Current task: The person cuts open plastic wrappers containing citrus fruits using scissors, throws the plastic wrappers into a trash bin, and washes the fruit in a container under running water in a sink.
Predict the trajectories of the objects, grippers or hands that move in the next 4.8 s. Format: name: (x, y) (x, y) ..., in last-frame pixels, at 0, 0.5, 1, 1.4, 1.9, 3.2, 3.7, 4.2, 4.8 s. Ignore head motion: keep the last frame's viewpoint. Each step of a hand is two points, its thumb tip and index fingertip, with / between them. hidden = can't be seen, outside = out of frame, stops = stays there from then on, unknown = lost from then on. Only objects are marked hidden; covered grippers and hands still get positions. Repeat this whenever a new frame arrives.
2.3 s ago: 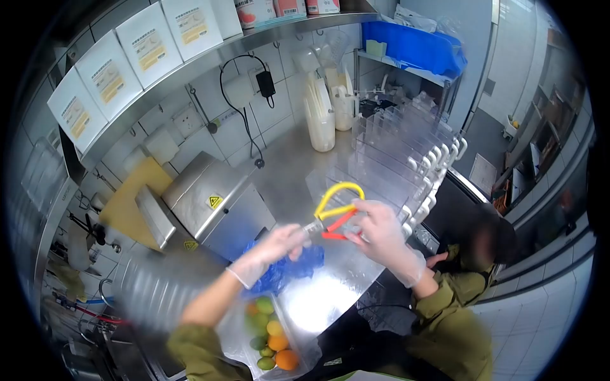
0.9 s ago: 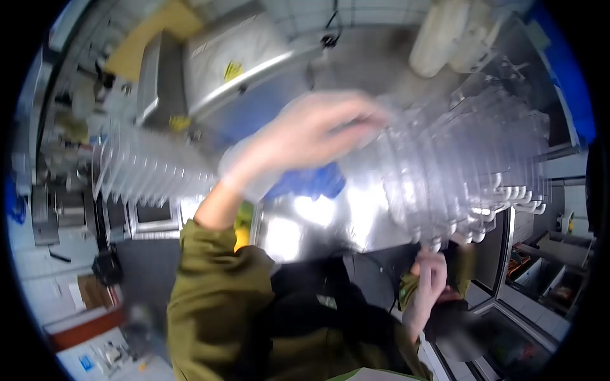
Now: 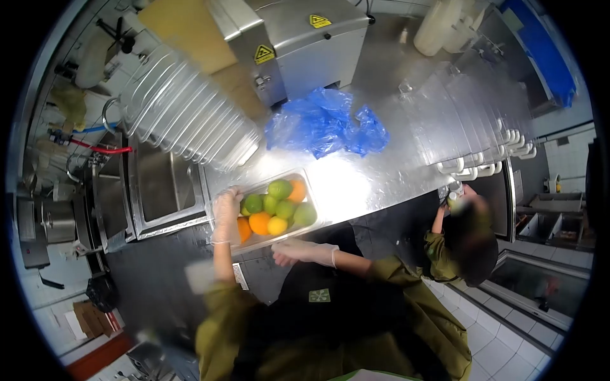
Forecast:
crumpled blue plastic wrappers: (322, 124) (328, 126) (302, 132) (345, 153) (362, 151) (353, 164) (383, 179) (354, 163) (215, 290)
left hand: (240, 196)/(238, 191) (333, 138)/(339, 95) (327, 144)/(342, 124) (361, 145)/(366, 135) (368, 149)/(364, 116) (375, 168)/(383, 153) (291, 132)/(284, 118) (344, 184)/(341, 168) (204, 355)/(192, 355)
right hand: (275, 245)/(279, 256) (351, 143)/(373, 111) (367, 142)/(367, 132) (380, 132)/(373, 126) (388, 137)/(379, 127) (383, 160)/(379, 149) (406, 169)/(400, 165) (358, 161)/(352, 151) (203, 349)/(193, 323)

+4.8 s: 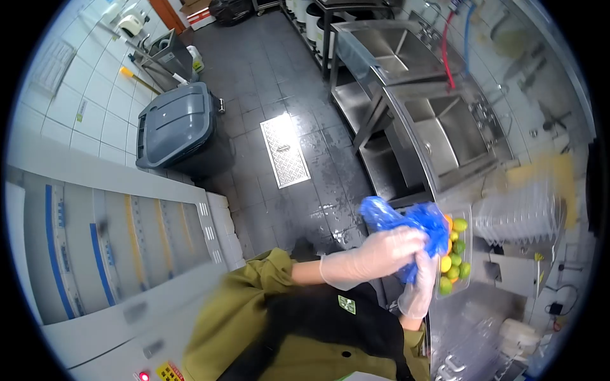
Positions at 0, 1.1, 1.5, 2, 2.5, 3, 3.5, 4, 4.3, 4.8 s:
crumpled blue plastic wrappers: (419, 231) outside (207, 3) (188, 32) (209, 72) hidden hidden hidden hidden hidden
left hand: (411, 254)/(423, 244) (158, 85)/(160, 91) (168, 85)/(171, 94) (156, 84)/(158, 93) (154, 100)/(157, 108) (156, 95)/(159, 104) (207, 64)/(210, 68) (223, 41)/(227, 43) (227, 49)/(228, 52) (228, 54)/(231, 58)
right hand: (418, 251)/(426, 227) outside outside (189, 26)/(187, 30) (206, 69)/(206, 72) (191, 90)/(192, 95) (203, 67)/(208, 72) outside/(239, 2) outside outside

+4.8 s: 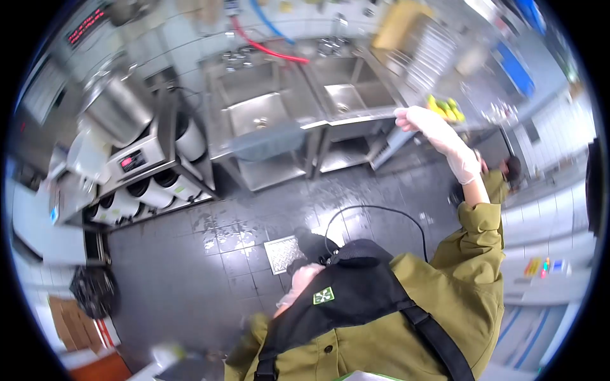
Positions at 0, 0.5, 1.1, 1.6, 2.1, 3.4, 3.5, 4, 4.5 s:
clear container of citrus fruit: (444, 110) (444, 110) (444, 110) (444, 110) (444, 110) (444, 110) (443, 110) (437, 128) (380, 92)
left hand: (324, 274)/(324, 272) (358, 263)/(358, 260) (373, 252)/(370, 249) (392, 234)/(391, 233) (426, 230)/(422, 231) (460, 143)/(456, 146) (448, 120)/(445, 123) (397, 94)/(397, 99) (351, 75)/(350, 78)
right hand: (408, 116)/(395, 117) (407, 254)/(401, 242) (412, 241)/(408, 234) (423, 259)/(421, 253) (430, 259)/(426, 263) (456, 125)/(448, 128) (444, 119)/(439, 122) (446, 135)/(443, 137) (395, 90)/(391, 95)

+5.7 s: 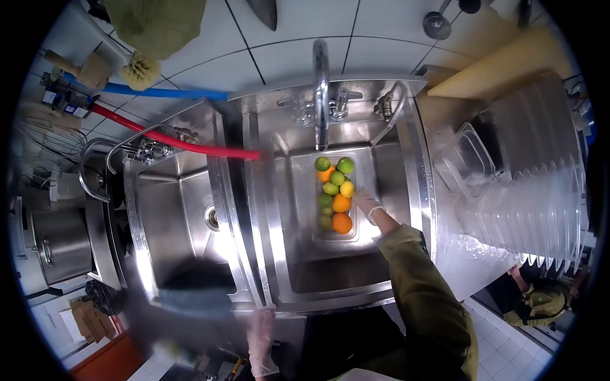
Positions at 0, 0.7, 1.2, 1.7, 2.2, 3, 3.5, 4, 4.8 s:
clear container of citrus fruit: (335, 197) (343, 216) stops
left hand: (267, 313)/(271, 310) (233, 196)/(238, 181) (279, 210)/(278, 206) (216, 150)/(223, 147) unknown
right hand: (350, 192)/(352, 188) (330, 215)/(328, 203) (266, 379)/(256, 348) outside outside outside (376, 228)/(383, 217) (381, 244)/(388, 232) unknown

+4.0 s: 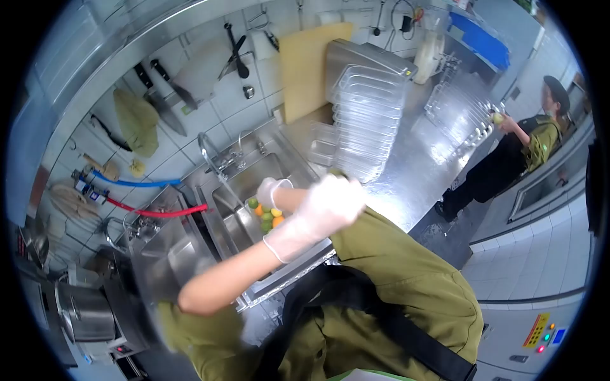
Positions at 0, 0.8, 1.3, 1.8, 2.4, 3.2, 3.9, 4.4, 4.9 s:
left hand: (344, 208)/(346, 202) (333, 215)/(327, 194) (322, 204)/(326, 189) (280, 211)/(275, 207) (244, 233)/(242, 234) (170, 208)/(172, 210) unknown
right hand: (268, 205)/(271, 199) (217, 97)/(214, 105) (195, 38)/(184, 48) (158, 217)/(162, 220) (201, 320)/(200, 308) (197, 308)/(189, 307) (219, 317)/(208, 308) (230, 342)/(228, 342) (278, 236)/(272, 239)

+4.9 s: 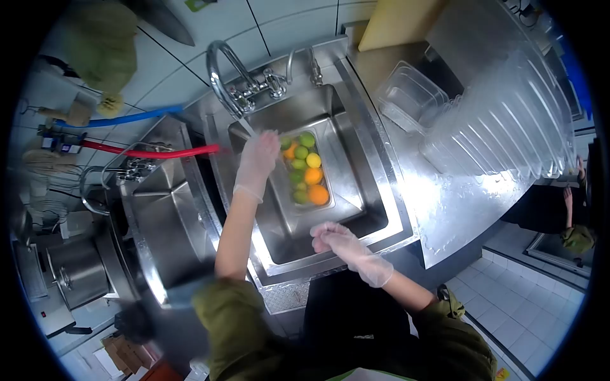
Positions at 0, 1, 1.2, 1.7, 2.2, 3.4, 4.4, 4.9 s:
left hand: (266, 152)/(268, 140) (287, 153)/(285, 139) (302, 167)/(294, 160) (266, 153)/(274, 151) (287, 153)/(281, 152) (278, 153)/(285, 155) (269, 155)/(276, 153) (282, 181)/(288, 180)
right hand: (321, 234)/(311, 235) (316, 153)/(313, 155) (308, 158)/(304, 163) (276, 148)/(273, 152) (290, 154)/(281, 162) (283, 151)/(287, 150) (272, 155)/(274, 156) (299, 152)/(301, 147)

